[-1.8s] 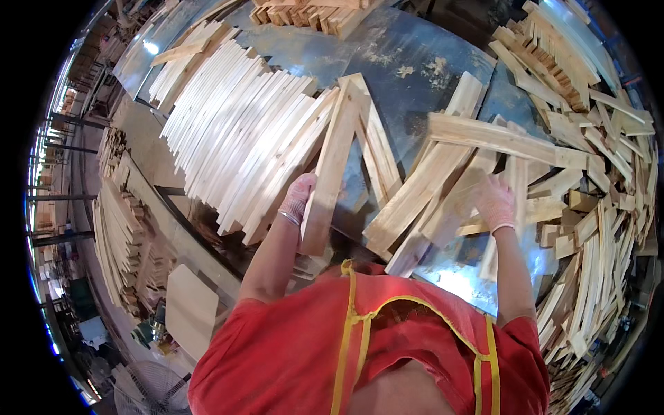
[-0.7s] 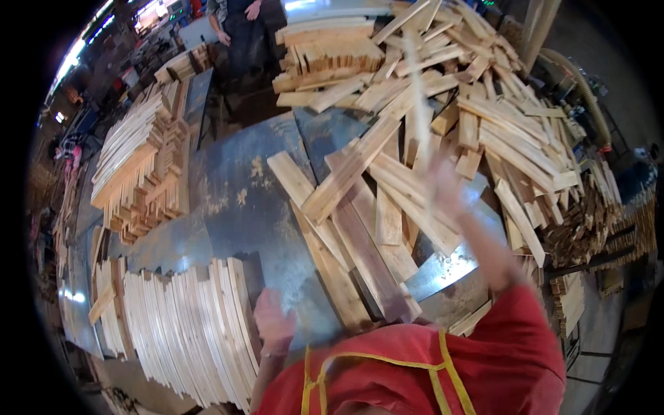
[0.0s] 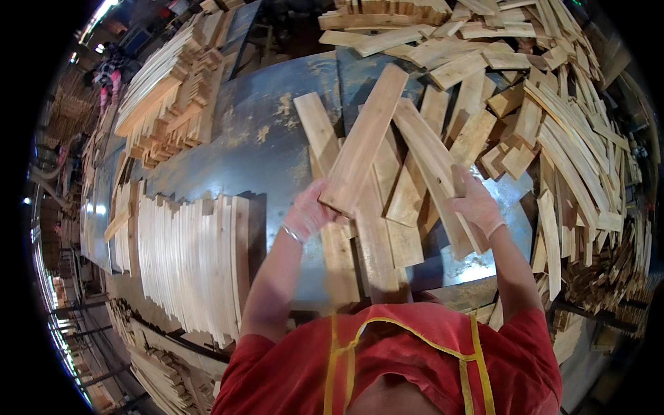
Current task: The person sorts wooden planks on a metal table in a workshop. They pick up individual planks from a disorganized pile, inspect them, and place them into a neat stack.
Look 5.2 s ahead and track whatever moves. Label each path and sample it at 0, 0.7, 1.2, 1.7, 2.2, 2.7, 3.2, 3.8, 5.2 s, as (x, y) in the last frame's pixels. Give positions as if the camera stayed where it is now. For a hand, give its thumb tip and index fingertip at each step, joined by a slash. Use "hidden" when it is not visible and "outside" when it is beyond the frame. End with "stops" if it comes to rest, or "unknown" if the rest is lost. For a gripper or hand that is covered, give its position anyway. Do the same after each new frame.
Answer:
wide tan plank: (365, 140) (328, 150) (328, 150) (295, 177) (269, 253) (269, 265) (243, 252) (319, 210) (437, 172)
pale wooden plank: (440, 166) (275, 225) (248, 266) (248, 266) (248, 266) (248, 266) hidden hidden hidden
pale wooden plank: (441, 202) (425, 176) (424, 151) (401, 179) (287, 253) (277, 261) (270, 256) (250, 270) (250, 270)
brownish wooden plank: (376, 239) (376, 239) (376, 239) (376, 239) (376, 239) (376, 239) (376, 239) (394, 228) (378, 213)
pale wooden plank: (392, 192) (392, 192) (392, 192) (392, 192) (392, 192) (392, 192) (392, 192) (395, 171) (387, 175)
left hand: (331, 185)/(340, 184) (294, 264)/(278, 249) (298, 231)/(273, 206) (297, 233)/(304, 219) (289, 317)/(283, 301) (280, 325)/(281, 307) (263, 317)/(265, 308) (317, 280)/(315, 268) (406, 264)/(408, 251)
right hand: (448, 202)/(462, 168) (293, 306)/(293, 282) (452, 213)/(469, 181) (420, 216)/(409, 204) (309, 282)/(322, 271) (299, 296)/(313, 283) (289, 299)/(303, 286) (434, 240)/(439, 215) (415, 271)/(402, 250)

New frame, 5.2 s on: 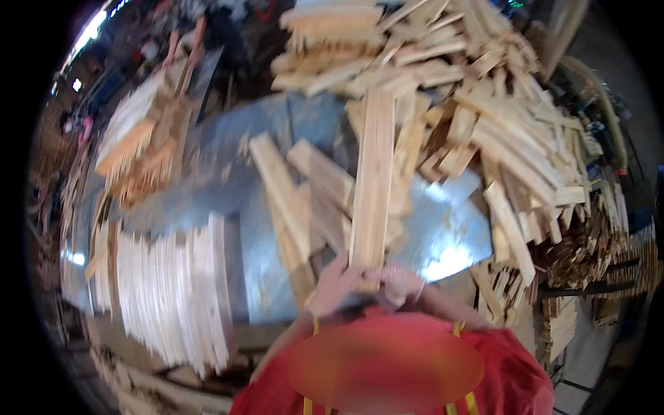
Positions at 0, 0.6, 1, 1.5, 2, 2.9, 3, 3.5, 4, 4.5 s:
pale wooden plank: (282, 192) (282, 192) (282, 192) (282, 192) (282, 192) (254, 252) (238, 266) (231, 273) hidden hidden
yellowish knotty plank: (293, 259) (293, 259) (293, 259) (293, 259) (293, 259) (293, 259) (293, 259) (277, 254) hidden hidden
brownish wooden plank: (327, 220) (327, 220) (327, 220) (327, 220) (322, 244) (280, 239) (259, 253) (236, 267) hidden hidden
pale wooden plank: (337, 187) (337, 187) (337, 187) (337, 187) (337, 187) (337, 187) (337, 187) (337, 187) (328, 206) (328, 215)
light tan plank: (367, 165) (367, 165) (367, 159) (297, 229) (224, 271) hidden hidden hidden hidden hidden
light tan plank: (397, 126) (397, 126) (397, 126) (397, 126) (397, 126) (397, 126) (397, 126) (397, 126) (397, 126) (350, 164)
yellowish wooden plank: (407, 161) (407, 161) (407, 161) (407, 161) (407, 161) (407, 161) (407, 161) (407, 161) (407, 161) (374, 183)
left hand: (357, 268)/(359, 258) (380, 211)/(359, 189) (388, 207)/(373, 186) (314, 257)/(309, 254) (229, 305)/(208, 294) (290, 318)/(273, 301) (284, 326)/(260, 310) (257, 325)/(234, 310) (243, 305)/(221, 292) (350, 219)/(332, 206)
right hand: (367, 273)/(354, 258) (463, 74)/(462, 69) (396, 185)/(405, 171) (324, 322)/(304, 301) (341, 283)/(328, 257) (291, 267)/(284, 241) (272, 288)/(271, 257) (288, 269)/(294, 232) (337, 196)/(346, 178) (373, 215)/(374, 207)

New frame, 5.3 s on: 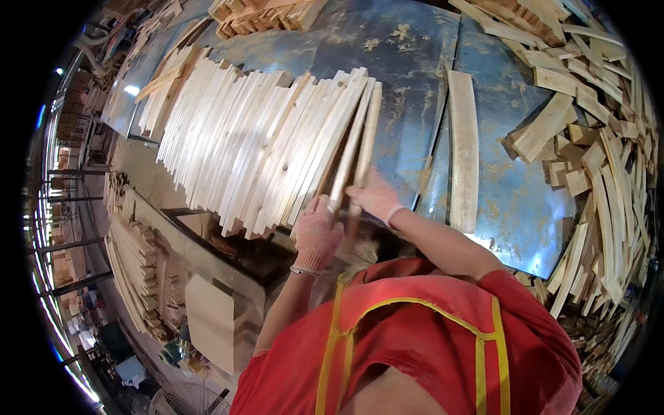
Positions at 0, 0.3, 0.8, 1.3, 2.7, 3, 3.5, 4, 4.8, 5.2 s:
pale wooden plank: (463, 150) (463, 150) (463, 131) (443, 147) hidden hidden hidden hidden hidden hidden
light tan plank: (544, 127) (544, 127) (538, 123) (480, 158) hidden hidden hidden hidden hidden hidden
pale wooden plank: hidden hidden hidden hidden (589, 237) (539, 198) (484, 196) (362, 168) hidden hidden
pale wooden plank: hidden hidden (604, 223) (604, 223) (604, 223) (604, 223) (562, 216) (504, 194) (512, 187) (517, 188)
pale wooden plank: hidden hidden (608, 217) (608, 217) (608, 217) (607, 211) (568, 186) (435, 169) hidden hidden
yellowish knotty plank: hidden hidden hidden hidden (617, 185) (617, 185) (617, 185) (617, 185) (604, 175) (575, 173)
wide tan plank: hidden hidden hidden hidden hidden hidden hidden hidden (621, 185) (600, 169)
left hand: (334, 221)/(324, 198) (377, 219)/(364, 186) (464, 215)/(458, 178) (436, 209)/(434, 188) (514, 242)/(513, 217) (533, 224)/(528, 224) (478, 220)/(476, 214) (443, 195)/(426, 186) (467, 224)/(460, 191) (470, 227)/(469, 199)
right hand: (354, 186)/(369, 167) (426, 142)/(438, 126) (528, 127)/(532, 139) (462, 200)/(462, 188) (578, 226)/(583, 216) (615, 214)/(620, 217) (565, 228)/(577, 214) (439, 245)/(428, 231) (621, 193)/(630, 196) (598, 196)/(606, 181)

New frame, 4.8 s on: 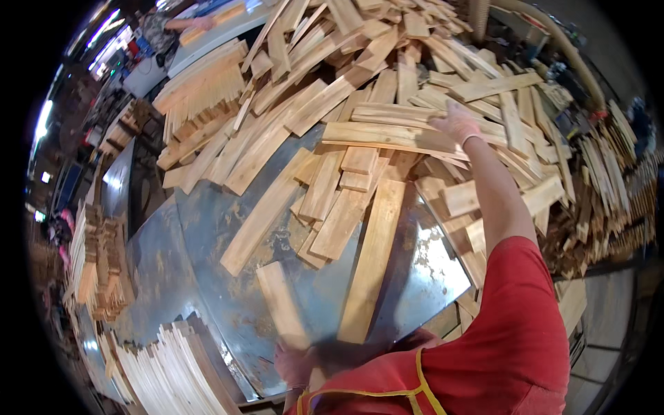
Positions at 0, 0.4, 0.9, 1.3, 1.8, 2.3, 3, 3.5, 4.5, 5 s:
pale wooden plank: (287, 316) (282, 322) (250, 377) (212, 394) (204, 390) (204, 390) hidden hidden hidden hidden
yellowish knotty plank: (394, 138) (353, 198) (304, 277) (304, 277) (304, 277) (296, 273) (181, 361) (160, 384) stops
wide tan plank: (420, 117) (362, 164) (332, 300) (324, 322) (338, 246) hidden hidden hidden hidden hidden
golden wooden plank: (372, 259) (372, 259) (372, 259) (372, 259) (372, 259) (372, 259) (372, 259) (345, 272) (309, 337) (271, 374)
light tan plank: hidden hidden hidden hidden hidden (349, 138) (349, 138) (349, 138) (300, 287) (235, 376)
light tan plank: hidden hidden (321, 173) (321, 173) (321, 173) (321, 173) (321, 173) (321, 173) (212, 349) (223, 380)
left hand: (305, 355)/(275, 341) (308, 355)/(286, 339) (266, 372)/(261, 359) (232, 392)/(209, 385) (317, 360)/(292, 344) (317, 345)/(285, 326) (209, 400)/(209, 402) (255, 383)/(232, 369) (248, 391)/(243, 392) (280, 390)/(265, 372)
right hand: (428, 124)/(445, 105) (386, 195)/(388, 155) (333, 293)/(321, 286) (319, 315)/(293, 314) (346, 279)/(344, 262) (321, 243)/(324, 245) (309, 297)/(310, 272) (342, 290)/(352, 278) (317, 317)/(320, 304) (290, 390)/(287, 382)

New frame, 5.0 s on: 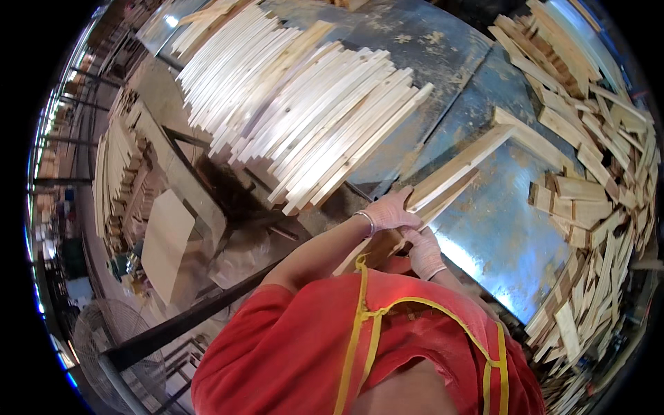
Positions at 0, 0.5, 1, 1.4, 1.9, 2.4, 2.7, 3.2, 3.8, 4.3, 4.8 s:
golden wooden plank: (436, 205) (375, 160) hidden hidden hidden hidden hidden hidden hidden hidden hidden
light tan plank: (451, 174) (368, 149) hidden hidden hidden hidden hidden hidden hidden hidden hidden
pale knotty plank: hidden hidden (337, 130) (450, 105) hidden hidden hidden hidden hidden hidden hidden
bundle of pale planks: hidden hidden (377, 118) (377, 118) (387, 123) (364, 151) (371, 149) (371, 141) (448, 35) (417, 131) (422, 120)
left hand: (418, 221)/(410, 193) (290, 180)/(276, 179) (280, 178)/(286, 171) (398, 194)/(391, 157) (360, 186)/(357, 165) (246, 168)/(258, 168) (304, 191)/(305, 201) (338, 115)/(327, 123) (414, 32)/outside (374, 131)/(381, 111) (248, 116)/(225, 116)
right hand: (407, 229)/(407, 220) (379, 175)/(381, 163) (392, 168)/(390, 167) (390, 164)/(383, 165) (638, 173)/(636, 176) (390, 185)/(398, 180) (392, 167)/(394, 162) (403, 143)/(412, 149) (495, 80)/(499, 75) (440, 180)/(451, 167) (431, 125)/(440, 122)

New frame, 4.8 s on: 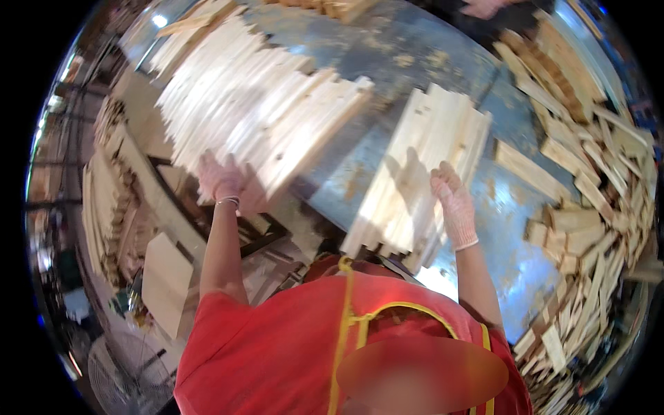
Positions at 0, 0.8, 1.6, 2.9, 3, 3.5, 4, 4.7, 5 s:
bundle of pale planks: (420, 176) (420, 176) (420, 176) (373, 156) (378, 159) stops
bundle of pale planks: (290, 135) (319, 164) (312, 143) (296, 136) (295, 131) stops
left hand: (232, 154)/(206, 153) (301, 137)/(282, 132) (264, 144)/(269, 122) (327, 171)/(328, 148) (337, 142)/(336, 124) (340, 102)/(339, 97) (357, 78)/(364, 82) (344, 97)/(357, 90) (361, 143)/(366, 119)
right hand: (435, 179)/(443, 165) (343, 137)/(353, 151) (339, 155)/(362, 126) (381, 187)/(410, 175) (389, 193)/(408, 176) (483, 183)/(487, 172) (456, 205)/(470, 184) (480, 191)/(492, 168) (520, 186)/(525, 159)

